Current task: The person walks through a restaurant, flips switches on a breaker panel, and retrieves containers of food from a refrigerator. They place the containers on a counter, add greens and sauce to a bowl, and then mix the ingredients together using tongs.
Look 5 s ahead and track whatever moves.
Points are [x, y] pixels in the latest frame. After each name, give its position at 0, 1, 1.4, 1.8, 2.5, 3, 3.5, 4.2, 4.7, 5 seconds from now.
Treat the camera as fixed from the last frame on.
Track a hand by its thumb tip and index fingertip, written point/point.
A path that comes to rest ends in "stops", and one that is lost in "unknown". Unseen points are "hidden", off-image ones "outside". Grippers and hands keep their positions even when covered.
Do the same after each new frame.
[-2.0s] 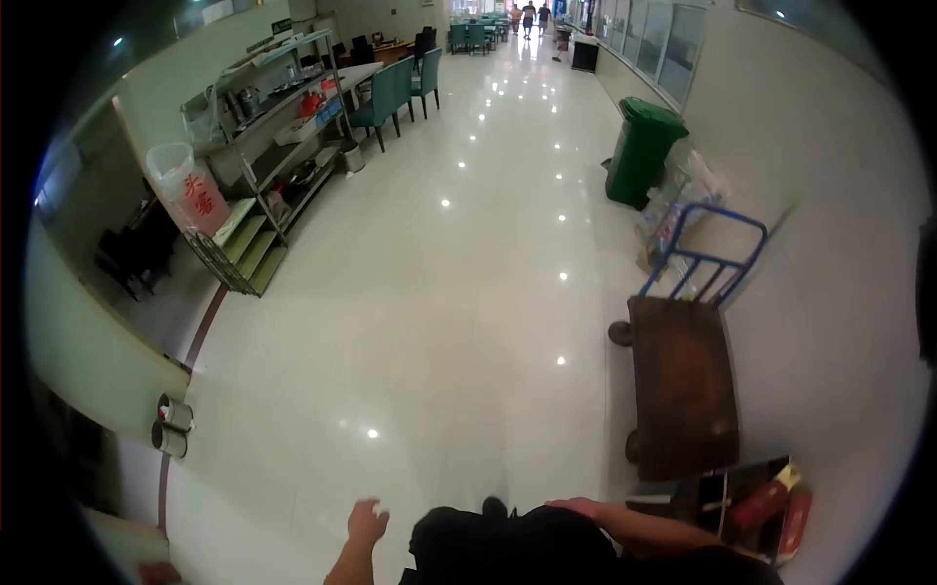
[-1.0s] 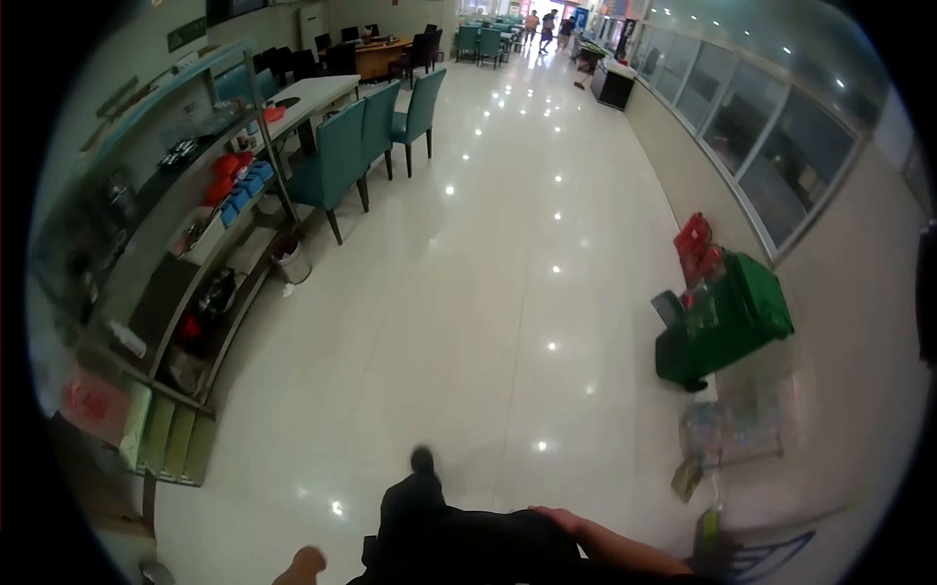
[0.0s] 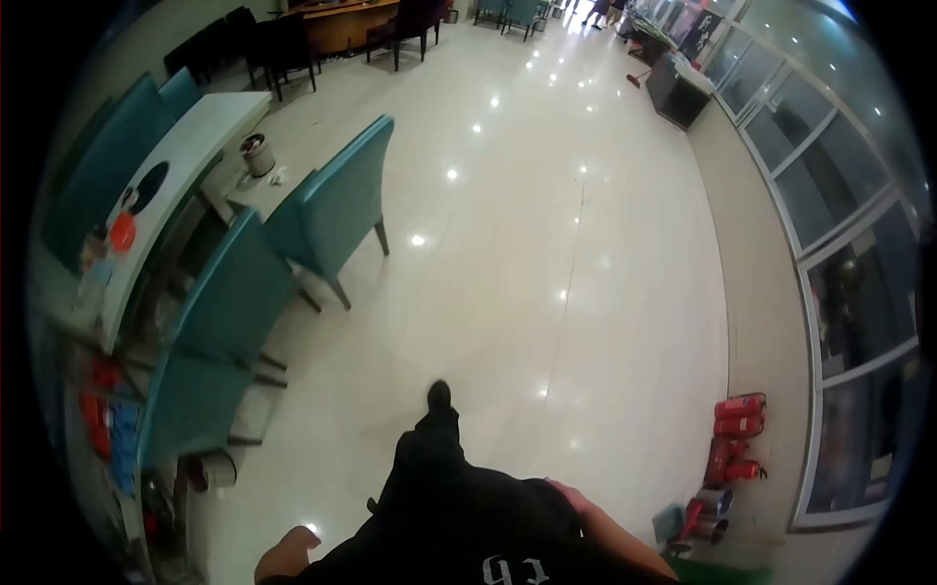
left hand: [326, 530]/[317, 527] [458, 59]/[455, 62] [458, 28]/[453, 31] [466, 7]/[464, 9] outside outside outside outside outside outside
right hand: [544, 485]/[532, 488] [537, 69]/[536, 75] [524, 42]/[523, 46] [517, 32]/[518, 35] outside outside outside outside outside outside

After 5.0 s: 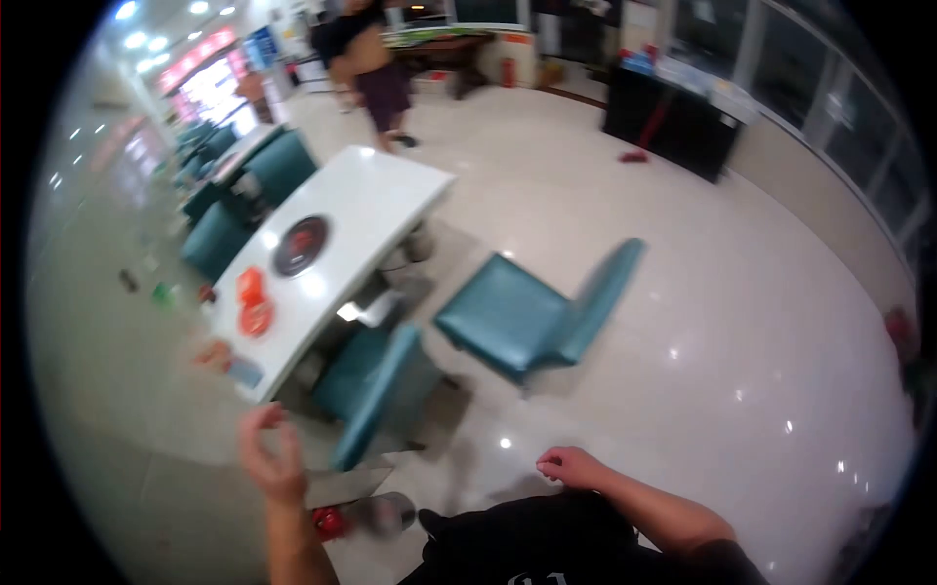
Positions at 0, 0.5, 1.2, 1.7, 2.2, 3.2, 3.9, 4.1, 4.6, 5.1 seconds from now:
black door curtain with white characters: [583, 15] [583, 15] [583, 15] [583, 15] [583, 15] outside outside outside outside outside
left hand: [284, 428]/[267, 408] [660, 248]/[657, 236] [597, 180]/[588, 182] [568, 116]/[561, 120] [546, 72]/[540, 76] outside [534, 30]/[531, 32] [519, 51]/[519, 54] outside outside
right hand: [541, 467]/[542, 466] [712, 363]/[706, 370] [713, 190]/[713, 194] [648, 97]/[648, 101] [594, 50]/[595, 53] [564, 0]/[563, 0] [556, 2]/[558, 2] [546, 5]/[547, 5] outside outside

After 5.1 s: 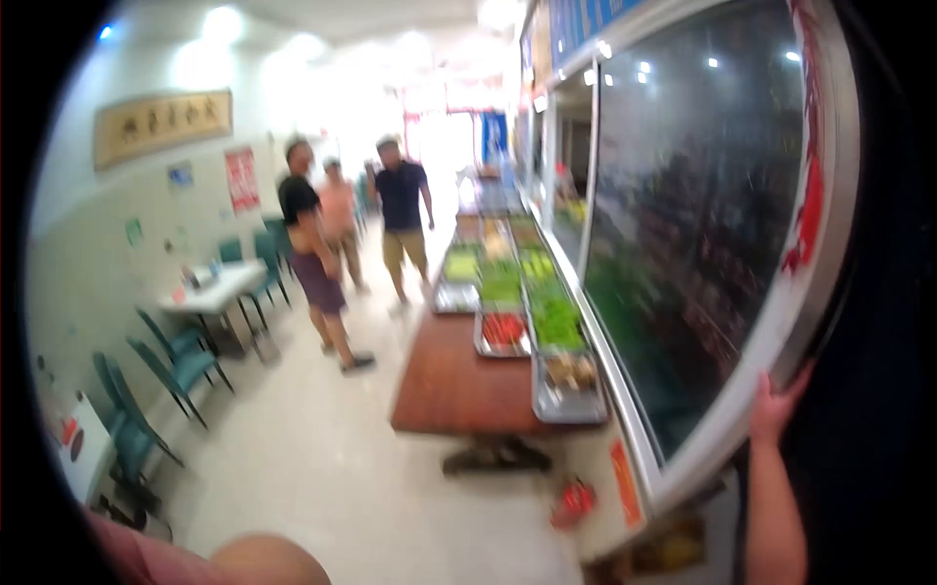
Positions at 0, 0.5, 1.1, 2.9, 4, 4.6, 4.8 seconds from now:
right hand: [768, 372]/[810, 358] [752, 375]/[793, 361] [769, 356]/[811, 342] [889, 396]/[899, 360] [857, 485]/[852, 491] [807, 353]/[803, 359] [791, 326]/[788, 334]

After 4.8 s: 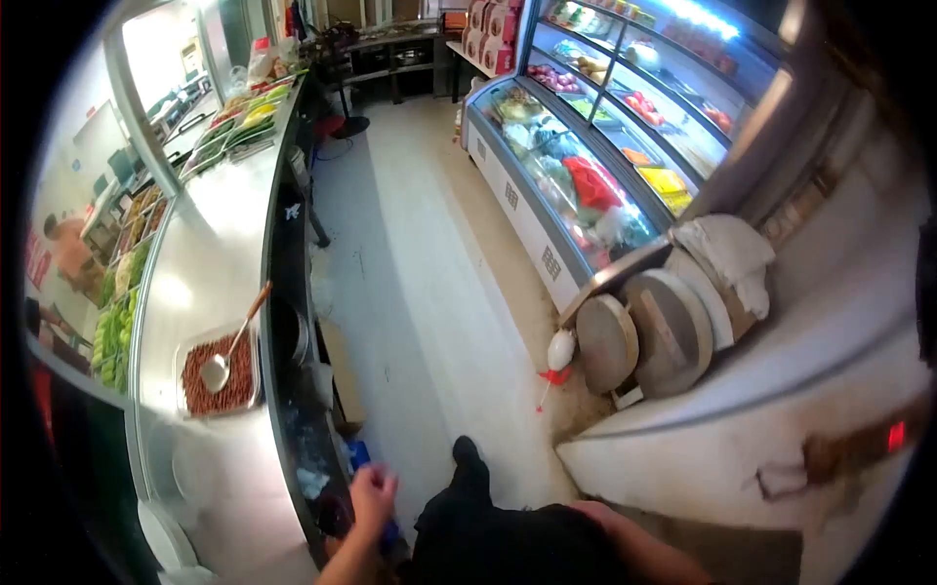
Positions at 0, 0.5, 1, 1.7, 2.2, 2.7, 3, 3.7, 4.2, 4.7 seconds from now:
glass container of peanuts: hidden [516, 97] [516, 97] [516, 97] [516, 97] [516, 97] [516, 97] [514, 105] [505, 107] [462, 88]
sliding glass refrigerator lid: [527, 129] [527, 129] [527, 129] [527, 129] [519, 116] [555, 140] stops
left hand: [393, 481]/[383, 474] [387, 10]/outside [401, 4]/[397, 2] unknown
right hand: [564, 510]/[554, 515] [521, 243]/[516, 253] [488, 142]/[485, 152] unknown

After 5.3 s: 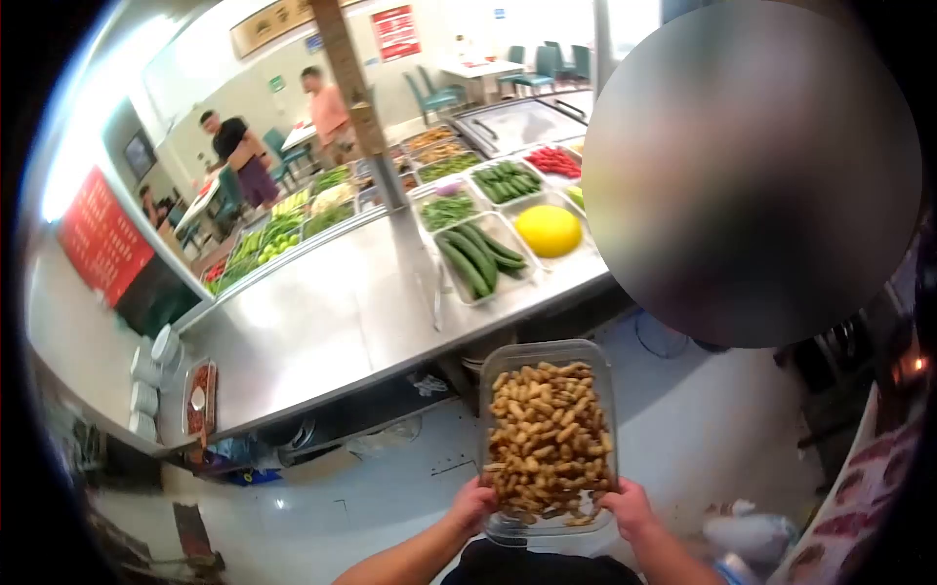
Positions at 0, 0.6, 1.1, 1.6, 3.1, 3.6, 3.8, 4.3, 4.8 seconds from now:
glass container of peanuts: [548, 437] [359, 324] [360, 260] [358, 225] hidden hidden hidden hidden hidden
left hand: [499, 501]/[508, 478] [355, 382]/[355, 368] [356, 304]/[357, 297] [347, 265]/[351, 261] [554, 359]/[557, 355] [715, 401]/[721, 394] [672, 423]/[668, 422] [705, 474]/[701, 464] [709, 490]/[705, 479]
right hand: [602, 503]/[598, 487] [593, 374]/[591, 377] [584, 351]/[584, 360] [539, 359]/[547, 372] [629, 512]/[625, 510] [678, 572]/[675, 566] outside outside outside

